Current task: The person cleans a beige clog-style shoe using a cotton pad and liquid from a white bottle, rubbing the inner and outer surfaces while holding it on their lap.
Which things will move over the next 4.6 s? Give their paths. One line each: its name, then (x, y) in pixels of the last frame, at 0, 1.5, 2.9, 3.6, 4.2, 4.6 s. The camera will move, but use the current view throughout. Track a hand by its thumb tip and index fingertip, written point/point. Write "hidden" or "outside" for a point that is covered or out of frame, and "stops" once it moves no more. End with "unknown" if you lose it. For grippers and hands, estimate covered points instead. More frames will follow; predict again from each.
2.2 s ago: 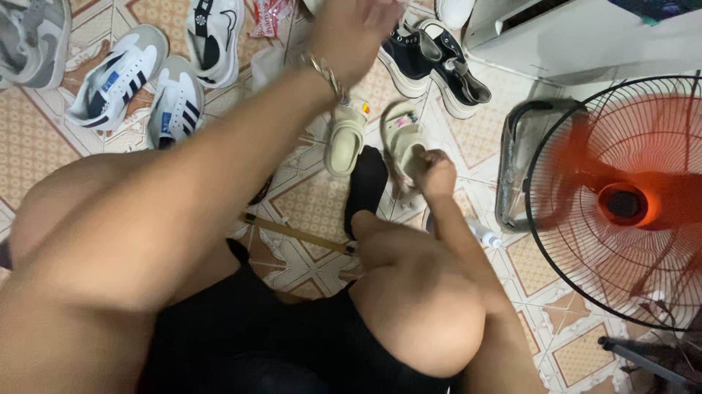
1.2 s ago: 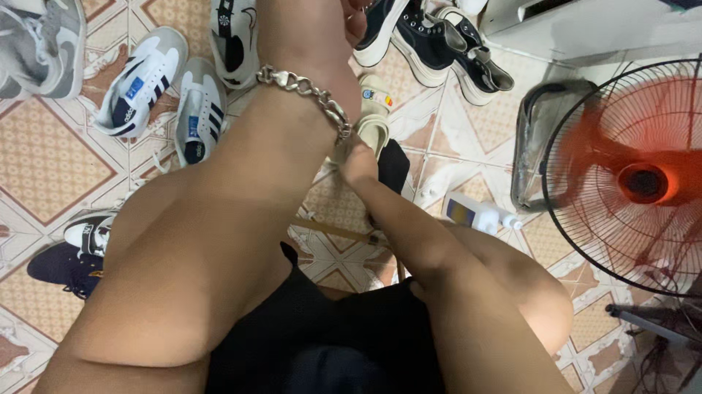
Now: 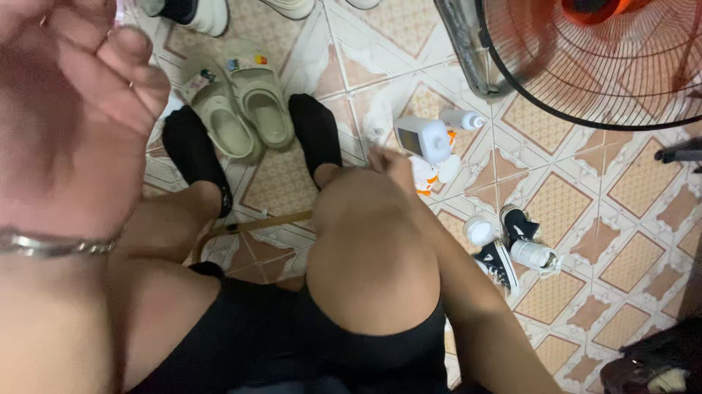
beige clog with blue and fries charms: (260, 96) (260, 96) (260, 96) (260, 96) (260, 96) (265, 122)
white plastic bottle with label: (423, 139) (439, 110) (208, 89) (356, 42) (389, 123) (409, 121)
small white cotton pad: hidden hidden (506, 243) (542, 198) hidden hidden
left hand: (28, 20)/(64, 46) (360, 196)/(373, 119) (337, 295)/(357, 313) (370, 163)/(305, 85) (381, 154)/(367, 94) (267, 133)/(256, 97)
right hand: (373, 158)/(375, 153) (431, 148)/(477, 113) (459, 258)/(509, 207) (500, 216)/(619, 146) (365, 143)/(392, 116) (387, 127)/(418, 117)

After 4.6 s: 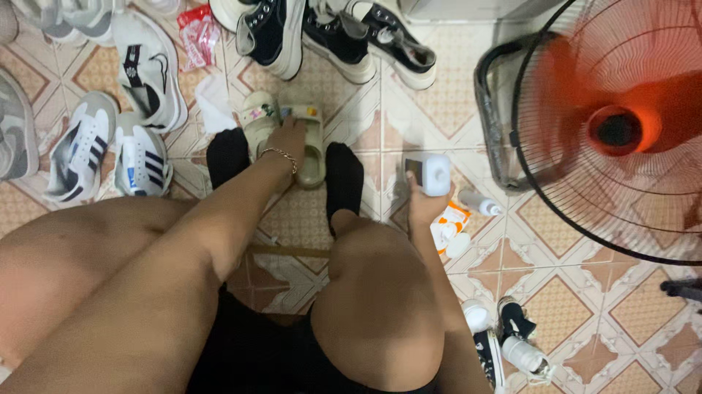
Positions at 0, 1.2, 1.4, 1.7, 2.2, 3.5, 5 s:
beige clog with blue and fries charms: (305, 142) outside outside outside (265, 372) outside (240, 370)
white plastic bottle with label: (429, 174) (433, 143) (433, 143) (433, 143) (433, 143) hidden hidden
small white cotton pad: hidden (439, 279) (419, 281) (359, 272) (339, 259) (317, 295) hidden
left hand: (304, 152)/(303, 120) outside/(350, 355) outside/(328, 339) (326, 374)/(306, 340) (331, 377)/(310, 340) (294, 347)/(285, 343) (295, 293)/(267, 303)
right hand: (409, 173)/(439, 171) (435, 284)/(455, 270) (419, 292)/(442, 276) (372, 276)/(377, 272) (344, 258)/(348, 259) (336, 296)/(334, 299) (306, 253)/(305, 258)

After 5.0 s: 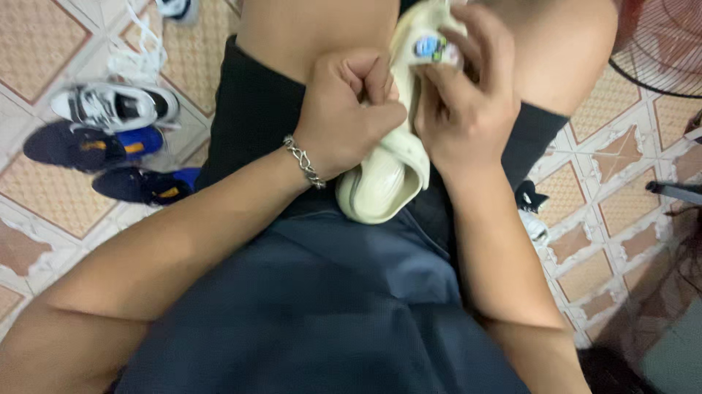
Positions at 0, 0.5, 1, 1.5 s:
left hand: (399, 107)/(371, 109) (396, 113)/(373, 119) (386, 119)/(355, 124) (389, 124)/(362, 125)
right hand: (422, 62)/(425, 63) (418, 69)/(426, 58) (403, 82)/(410, 73) (408, 98)/(411, 84)

